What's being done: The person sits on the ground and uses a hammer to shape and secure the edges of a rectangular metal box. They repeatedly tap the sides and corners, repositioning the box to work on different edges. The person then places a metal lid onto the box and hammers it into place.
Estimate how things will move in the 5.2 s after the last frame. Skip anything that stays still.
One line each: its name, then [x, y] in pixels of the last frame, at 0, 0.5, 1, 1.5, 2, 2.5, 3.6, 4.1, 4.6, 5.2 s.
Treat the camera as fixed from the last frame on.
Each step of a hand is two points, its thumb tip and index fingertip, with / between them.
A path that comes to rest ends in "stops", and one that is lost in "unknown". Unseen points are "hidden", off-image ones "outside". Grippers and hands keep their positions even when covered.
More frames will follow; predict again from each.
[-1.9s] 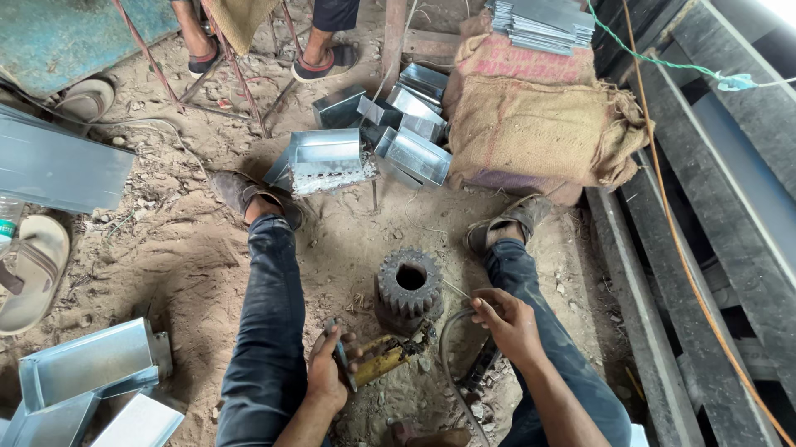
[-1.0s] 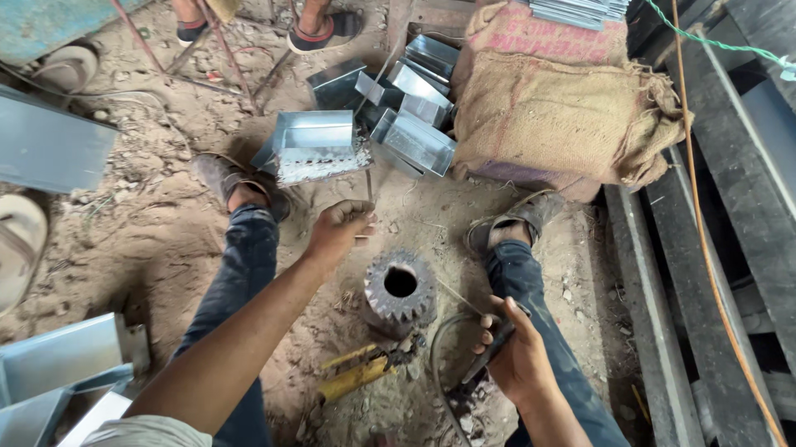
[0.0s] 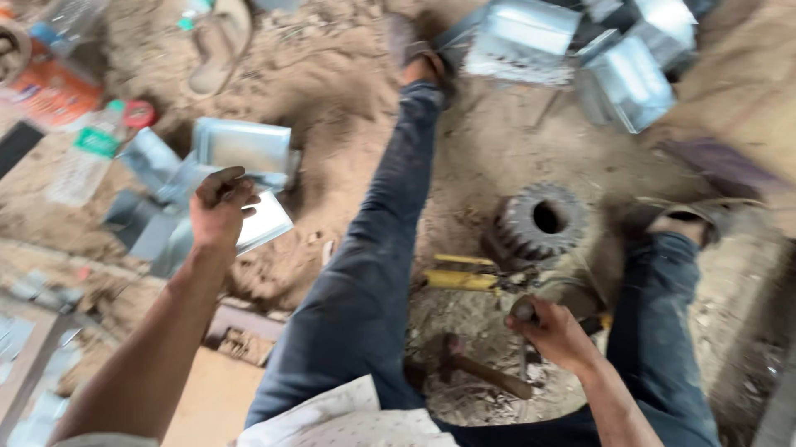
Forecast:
welded sheet-metal box: [259, 221] [259, 221] [254, 224] [277, 216] [320, 164] [564, 209] [583, 206] stops
wooden-handled hammer: [473, 368] [473, 368] [473, 368] [473, 368] [473, 368] [473, 368] [474, 391] [637, 359] [654, 277] [676, 282]
dark steel chisel: [524, 325] [499, 335] [465, 324] stops
left hand: [247, 184]/[243, 171] [258, 248]/[248, 234] [284, 247]/[282, 232] [279, 232]/[252, 235] [308, 163]/[301, 156] [567, 201]/[568, 189] [572, 253]/[570, 248] [570, 248]/[565, 241] stops
right hand: [509, 319]/[516, 324] [485, 347]/[488, 332] [495, 327]/[496, 308] [537, 321]/[538, 295] [547, 328]/[550, 303] [535, 331]/[541, 305] [466, 405]/[476, 413] [620, 442]/[642, 408] [628, 323]/[642, 336] [638, 310]/[661, 334]

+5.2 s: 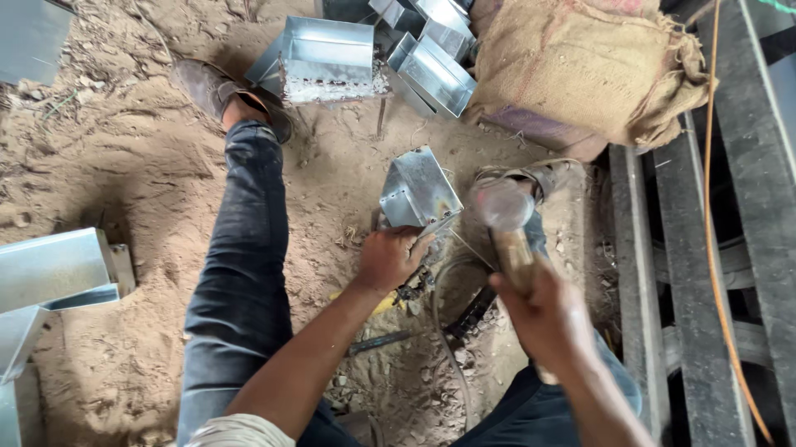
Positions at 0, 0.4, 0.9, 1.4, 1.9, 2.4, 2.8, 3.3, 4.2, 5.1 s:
welded sheet-metal box: [419, 192] [417, 187] [418, 191] [416, 192] [417, 189] [407, 187] [415, 188] [416, 188] [413, 185] [427, 276]
wooden-handled hammer: [511, 236] [604, 206] [534, 214] [536, 206] [519, 227] [491, 219] [516, 214] [530, 208] [499, 246] [529, 271]
left hand: [429, 235]/[422, 231] [428, 238]/[426, 228] [428, 237]/[426, 233] [425, 238]/[424, 232] [428, 235]/[425, 231] [430, 235]/[425, 233] [427, 232]/[426, 225] [429, 235]/[423, 230] [428, 234]/[416, 223] [467, 264]/[457, 200]
right hand: [495, 276]/[518, 286] [558, 241]/[541, 266] [512, 263]/[525, 296] [514, 256]/[508, 278] [494, 267]/[496, 276] [481, 272]/[489, 284] [509, 275]/[510, 285] [524, 268]/[521, 280] [490, 281]/[482, 300] [488, 300]/[496, 312]

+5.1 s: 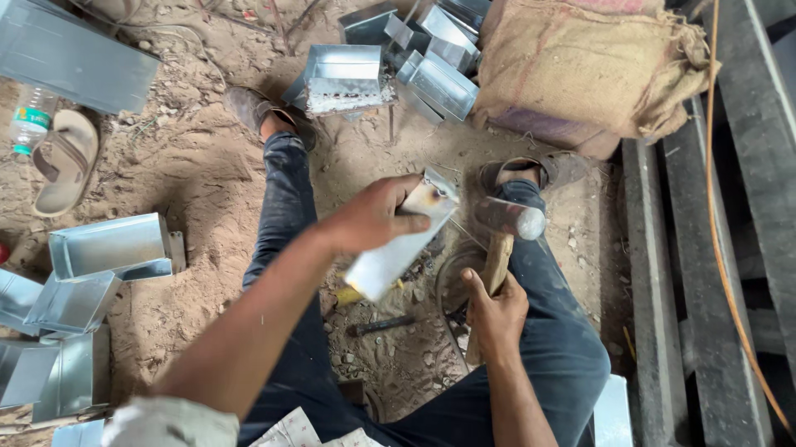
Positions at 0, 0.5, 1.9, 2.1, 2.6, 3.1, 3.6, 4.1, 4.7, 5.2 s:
welded sheet-metal box: [400, 238] [381, 191] [387, 188] [390, 192] [388, 191] [390, 188] [398, 196] [398, 204] [386, 198] [389, 202]
wooden-handled hammer: [502, 243] [493, 249] [464, 206] [485, 193] [479, 179] [474, 223] [497, 220] [501, 218] [502, 208] [500, 227]
left hand: [434, 226]/[429, 174] [420, 193]/[431, 183] [417, 186]/[410, 179] [417, 185]/[411, 175] [415, 186]/[411, 177] [413, 201]/[416, 176] [405, 230]/[419, 222] [415, 191]/[422, 167] [393, 215]/[414, 177] [393, 199]/[412, 179]
right hand: [466, 271]/[476, 285] [466, 270]/[474, 281] [457, 229]/[461, 249] [472, 216]/[471, 231] [465, 208]/[466, 220] [462, 240]/[459, 257] [481, 234]/[479, 248] [483, 232]/[479, 247] [484, 232]/[478, 230] [483, 247]/[478, 253]

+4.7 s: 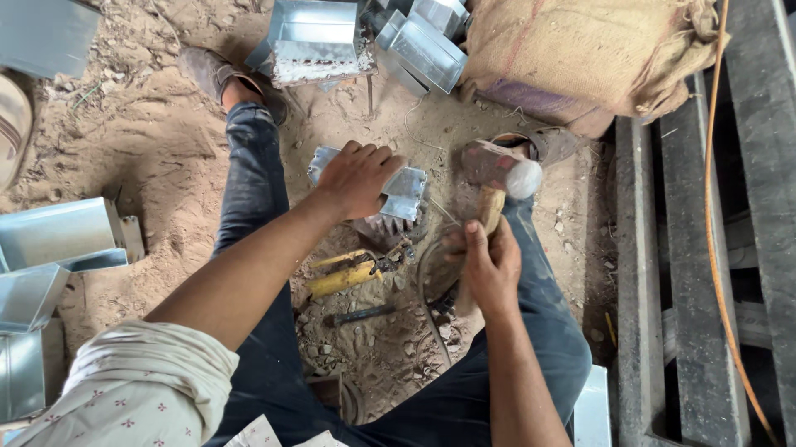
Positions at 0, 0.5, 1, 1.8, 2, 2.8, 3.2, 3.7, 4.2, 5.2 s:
welded sheet-metal box: [368, 184] [371, 189] [373, 181] [372, 186] [371, 188] [370, 185] [369, 184] [370, 176] [412, 176] [424, 173]
wooden-handled hammer: [494, 196] [492, 219] [469, 206] [479, 196] [447, 200] [455, 194] [478, 185] [476, 206] [504, 219] [411, 181]
left hand: [376, 202]/[398, 160] [375, 185]/[396, 162] [379, 189]/[397, 161] [376, 189]/[398, 166] [379, 193]/[396, 166] [377, 193]/[393, 167] [374, 190]/[393, 164] [374, 161]/[390, 145] [384, 194]/[372, 171] [405, 212]/[387, 181]
right hand: [474, 224]/[468, 221] [473, 242]/[468, 247] [458, 226]/[449, 228] [465, 220]/[456, 227] [440, 218]/[440, 242] [444, 208]/[449, 227] [462, 206]/[452, 216] [469, 223]/[458, 247] [496, 235]/[479, 251] [412, 214]/[426, 228]

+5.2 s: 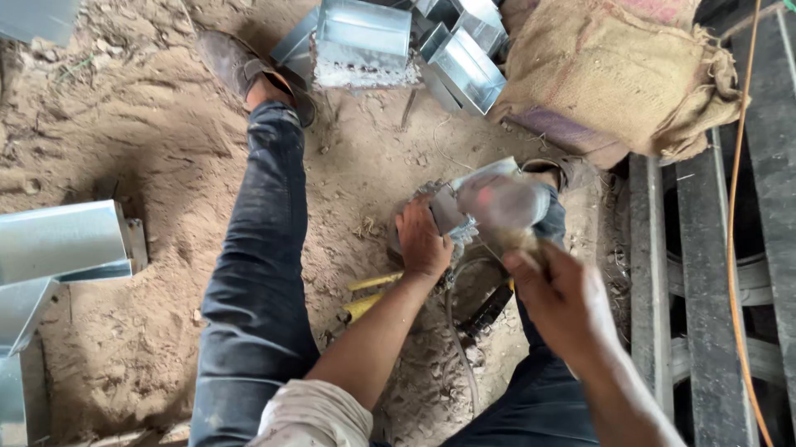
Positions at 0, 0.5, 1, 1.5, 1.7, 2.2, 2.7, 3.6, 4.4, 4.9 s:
welded sheet-metal box: [470, 199] [476, 209] [474, 213] [478, 203] [484, 205] [479, 201] [459, 204] [425, 197] [421, 204] [421, 209]
wooden-handled hammer: [507, 223] [531, 199] [520, 202] [482, 180] [518, 162] [501, 173] [500, 199] [575, 265] [524, 229] [554, 227]
left hand: [445, 236]/[431, 203] [448, 234]/[438, 200] [452, 233]/[441, 198] [452, 235]/[439, 197] [454, 236]/[439, 196] [453, 237]/[437, 198] [438, 236]/[425, 223] [434, 181]/[450, 168] [432, 212]/[446, 197] [430, 209]/[447, 192]
right hand: [513, 259]/[517, 272] [526, 240]/[525, 272] [509, 231]/[508, 255] [487, 218]/[499, 248] [513, 202]/[519, 243] [498, 205]/[504, 246] [505, 235]/[496, 264] [571, 274]/[555, 298] [515, 254]/[524, 281] [544, 248]/[535, 268]

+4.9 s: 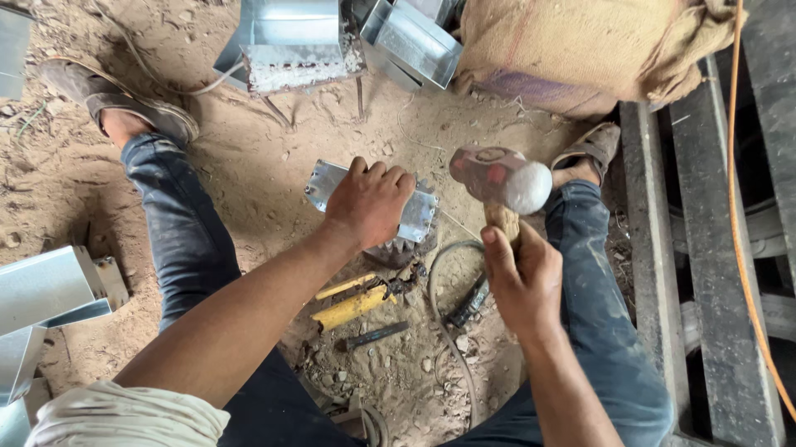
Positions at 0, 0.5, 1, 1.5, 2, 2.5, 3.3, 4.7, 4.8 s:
welded sheet-metal box: [371, 201] [369, 196] [372, 225] [372, 214] stops
wooden-handled hammer: [500, 201] [507, 233] [511, 253] [513, 249] [514, 252] [532, 240] [467, 221] [479, 240] [472, 246]
left hand: [379, 200]/[397, 179] [378, 193]/[396, 171] [380, 195]/[385, 195] [398, 221]/[386, 193] [369, 191]/[374, 192] [400, 185]/[382, 207] [400, 183]/[383, 202] stops
right hand: [489, 227]/[488, 249] [507, 263]/[500, 288] [496, 273]/[500, 297] [498, 267]/[502, 292] [498, 272]/[500, 297] [512, 273]/[506, 294] [462, 247]/[475, 276] [471, 264]/[484, 283] [463, 274]/[474, 282]

